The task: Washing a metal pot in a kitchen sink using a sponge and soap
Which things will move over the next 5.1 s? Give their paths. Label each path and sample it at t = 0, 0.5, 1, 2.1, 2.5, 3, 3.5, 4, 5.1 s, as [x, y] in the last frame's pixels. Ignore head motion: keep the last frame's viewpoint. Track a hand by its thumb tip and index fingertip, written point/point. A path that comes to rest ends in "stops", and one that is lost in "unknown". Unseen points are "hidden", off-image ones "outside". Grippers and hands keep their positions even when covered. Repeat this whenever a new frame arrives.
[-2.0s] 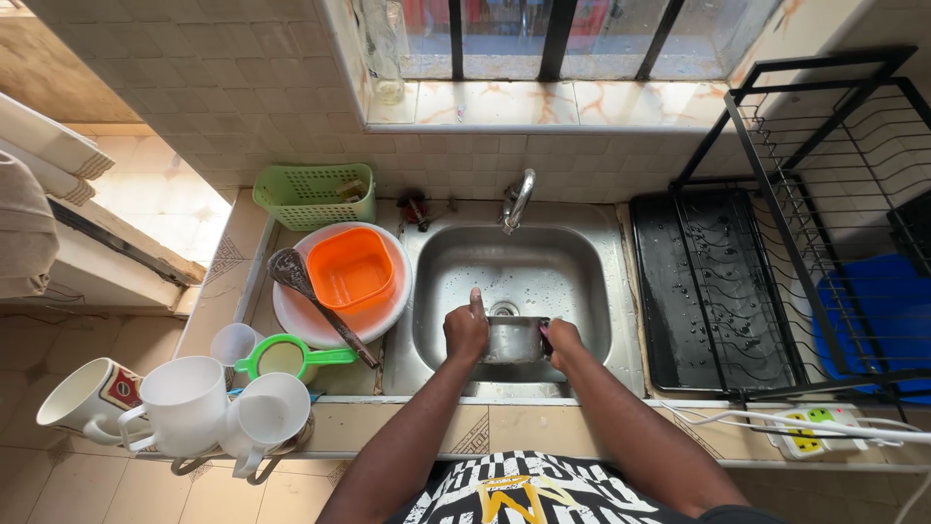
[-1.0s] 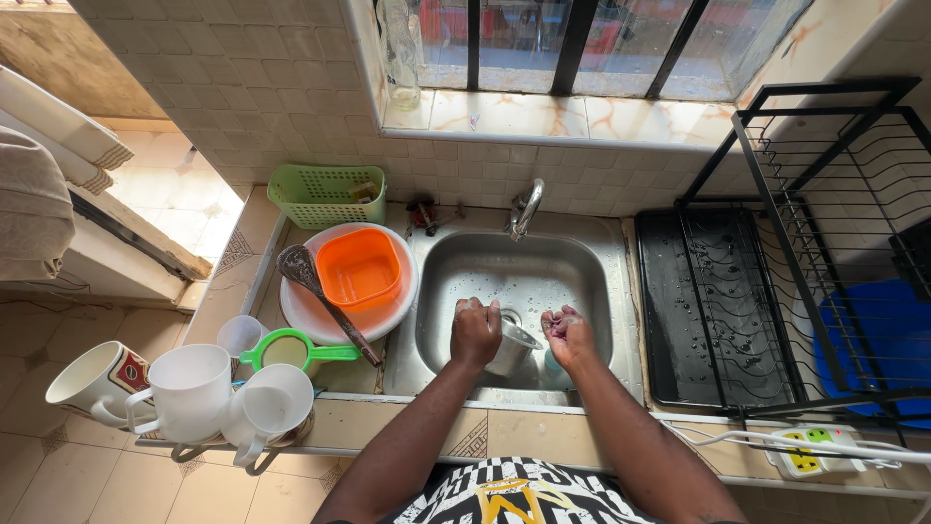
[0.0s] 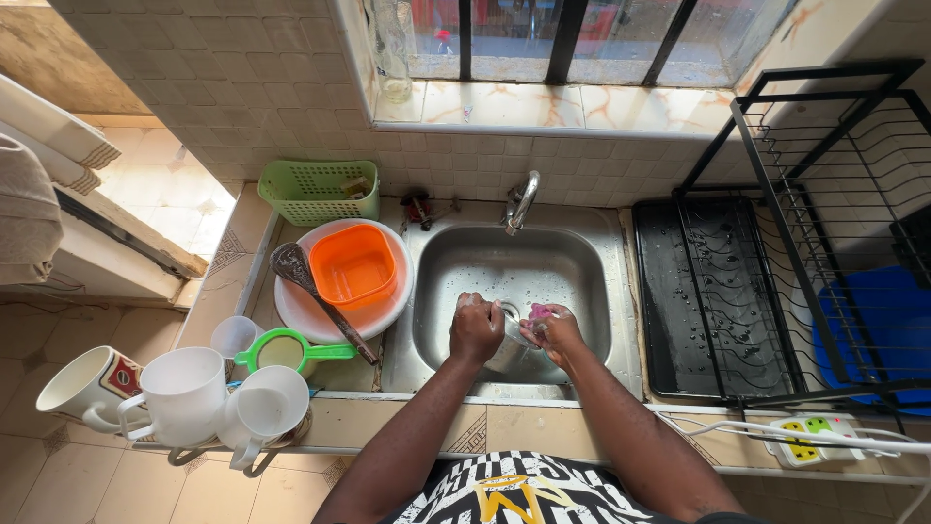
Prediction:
small metal pot: [508, 342] [511, 335] [504, 334] [478, 336] [486, 339] [490, 342] [491, 349] [493, 350] [480, 354]
pink sponge: [540, 319] [537, 323] [537, 320] [511, 344] [485, 353] hidden hidden hidden [455, 390]
left hand: [495, 304]/[492, 324] [495, 330]/[489, 289] [475, 329]/[468, 288] [442, 352]/[450, 305] [450, 355]/[455, 302] [452, 364]/[459, 308] [453, 358]/[470, 307] [454, 346]/[480, 302] [453, 330]/[478, 299]
right hand: [534, 327]/[543, 308] [538, 313]/[541, 310] [538, 307]/[542, 304] [525, 348]/[514, 315] [496, 364]/[473, 348] [470, 422]/[459, 395] [491, 429]/[487, 380] [491, 412]/[486, 387] [480, 424]/[448, 396]

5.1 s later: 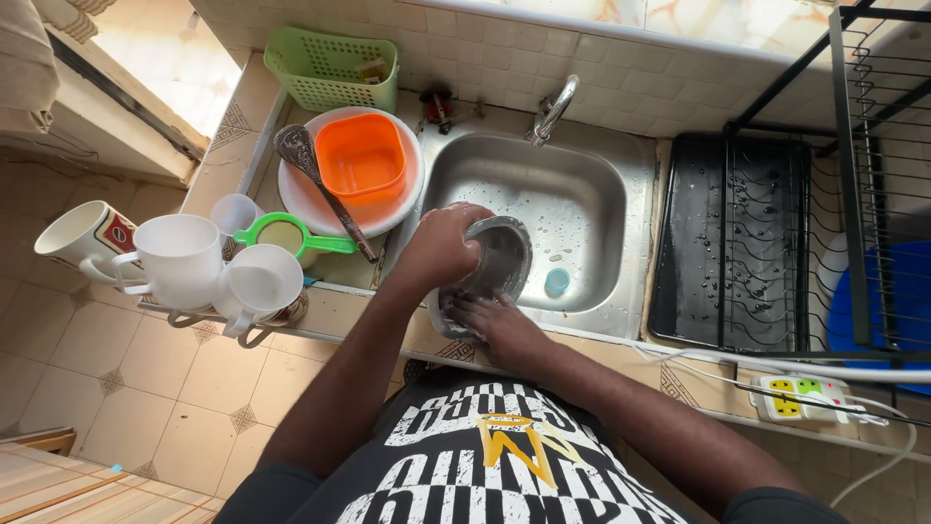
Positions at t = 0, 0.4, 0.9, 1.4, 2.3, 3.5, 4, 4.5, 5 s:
pink sponge: [454, 306] [462, 295] [470, 292] [479, 289] [498, 268] [484, 278] [483, 284] [482, 290] [481, 297]
left hand: [460, 245]/[491, 217] [442, 250]/[475, 209] [443, 277]/[455, 225] [440, 273]/[463, 222] [443, 279]/[469, 232] [441, 296]/[463, 242] [443, 289]/[462, 236] [451, 251]/[489, 216] [446, 265]/[475, 218]
right hand: [474, 341]/[447, 310] [471, 336]/[464, 302] [465, 331]/[447, 323] [478, 330]/[471, 302] [482, 329]/[492, 292] [492, 307]/[507, 296] [461, 330]/[453, 315] [467, 342]/[447, 311] [492, 331]/[482, 297]

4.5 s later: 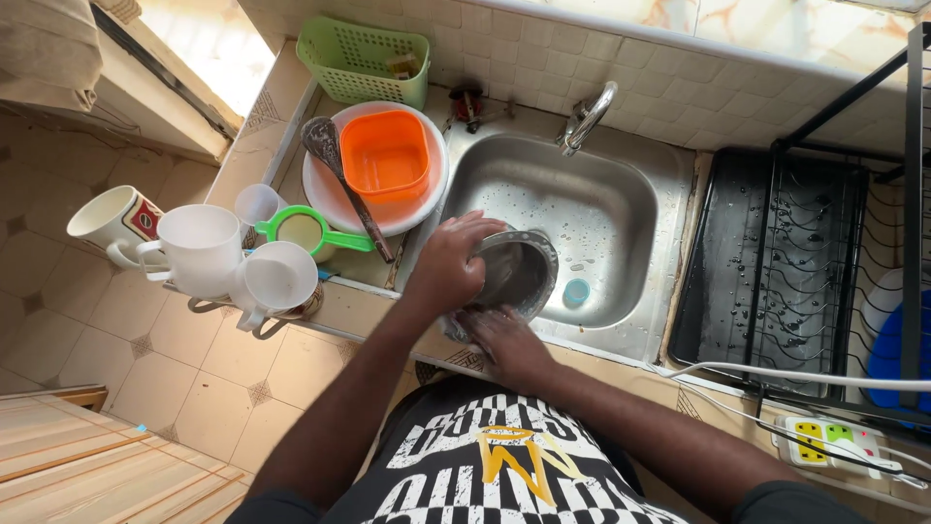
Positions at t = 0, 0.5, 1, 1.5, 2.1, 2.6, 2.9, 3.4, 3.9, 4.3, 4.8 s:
pink sponge: [496, 302] [495, 309] [500, 302] [504, 296] [504, 295] [504, 295] [504, 294] [495, 295] [489, 298] [504, 285] [522, 270]
left hand: [467, 261]/[509, 229] [461, 276]/[494, 230] [456, 290]/[478, 235] [455, 289]/[483, 238] [456, 298]/[478, 246] [457, 307]/[477, 256] [456, 309]/[474, 256] [456, 307]/[476, 254] [452, 307]/[475, 257] [454, 305]/[473, 257] [458, 300]/[481, 252]
right hand: [477, 353]/[459, 320] [503, 345]/[496, 308] [476, 336]/[458, 321] [528, 316]/[500, 298] [466, 359]/[458, 326] [498, 326]/[491, 320] [512, 305]/[514, 282] [490, 317]/[492, 307] [491, 370]/[481, 332] [485, 363]/[459, 341] [542, 311]/[523, 301]

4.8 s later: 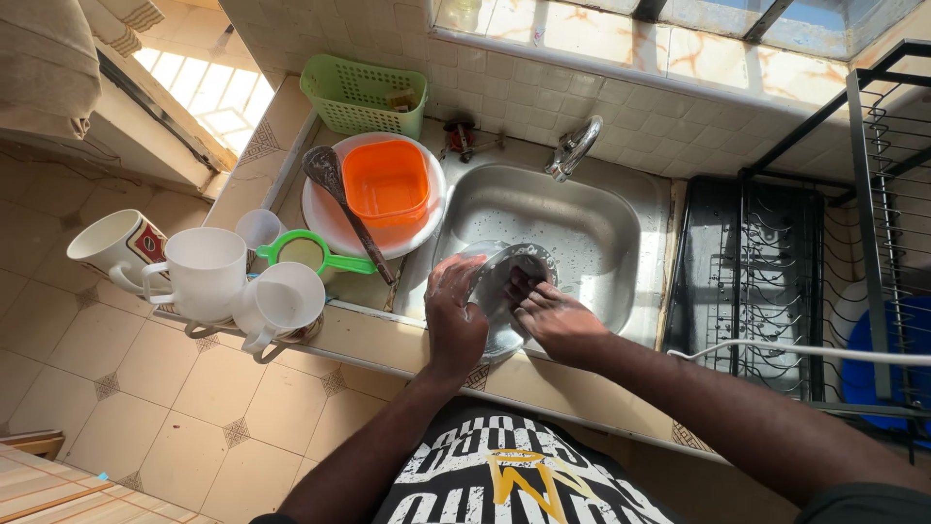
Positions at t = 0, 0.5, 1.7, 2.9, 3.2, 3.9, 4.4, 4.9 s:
pink sponge: [519, 287] hidden hidden hidden [487, 331] stops
left hand: [465, 313]/[487, 266] [463, 311]/[484, 274] [466, 321]/[493, 268] [474, 316]/[497, 271] [485, 287]/[517, 259] [461, 318]/[487, 265] [461, 313]/[477, 264] [460, 320]/[477, 266]
right hand: [541, 326]/[521, 316] [476, 370]/[456, 358] [465, 365]/[458, 379] [466, 375]/[457, 368] [483, 374]/[469, 344] [474, 352]/[456, 344] [496, 364]/[471, 349] [484, 359]/[466, 354]

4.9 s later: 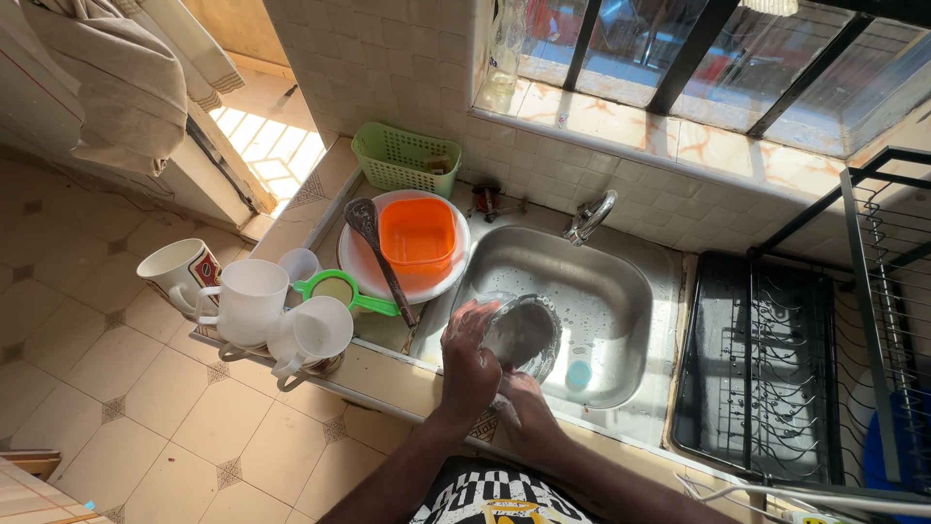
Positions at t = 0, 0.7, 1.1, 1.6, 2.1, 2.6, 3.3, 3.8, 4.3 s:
pink sponge: [506, 368] [514, 357] [518, 351] [519, 351] [520, 350] hidden hidden [498, 388] hidden
left hand: [477, 356]/[497, 306] [484, 327]/[522, 302] [468, 355]/[493, 309] [475, 362]/[495, 314] [471, 361]/[497, 311] [473, 365]/[493, 315] [496, 321]/[507, 307] [469, 348]/[494, 301] [469, 353]/[492, 303]
right hand: [496, 398]/[478, 393] [484, 409]/[479, 390] [505, 397]/[506, 376] [479, 408]/[467, 397] [515, 388]/[521, 377] [481, 402]/[464, 393] [508, 393]/[497, 381] [499, 391]/[484, 383] [479, 398]/[469, 392]

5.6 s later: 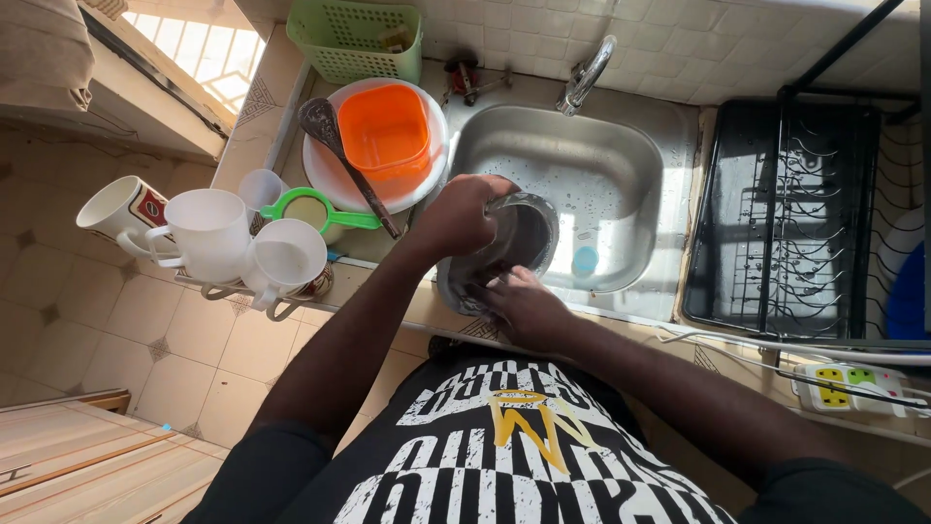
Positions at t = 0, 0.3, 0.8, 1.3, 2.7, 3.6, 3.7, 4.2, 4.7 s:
small metal pot: [502, 250] [512, 240] [502, 234] [508, 284] [508, 300] [508, 298] stops
pink sponge: [487, 282] [520, 255] [512, 277] [502, 302] [505, 282] [511, 314] [512, 317] [516, 336] hidden
left hand: [476, 220]/[515, 202] [462, 237]/[494, 194] [451, 256]/[455, 209] [458, 287]/[457, 240] [455, 298]/[461, 257] [449, 295]/[461, 257] [447, 294]/[460, 256] [454, 292]/[468, 256] [449, 293]/[457, 256]
right hand: [491, 320]/[473, 291] [508, 315]/[516, 277] [479, 307]/[460, 286] [519, 299]/[505, 293] [516, 292]/[508, 275] [485, 298]/[485, 286] [482, 307]/[480, 293] [531, 341]/[530, 337] [474, 322]/[474, 316]

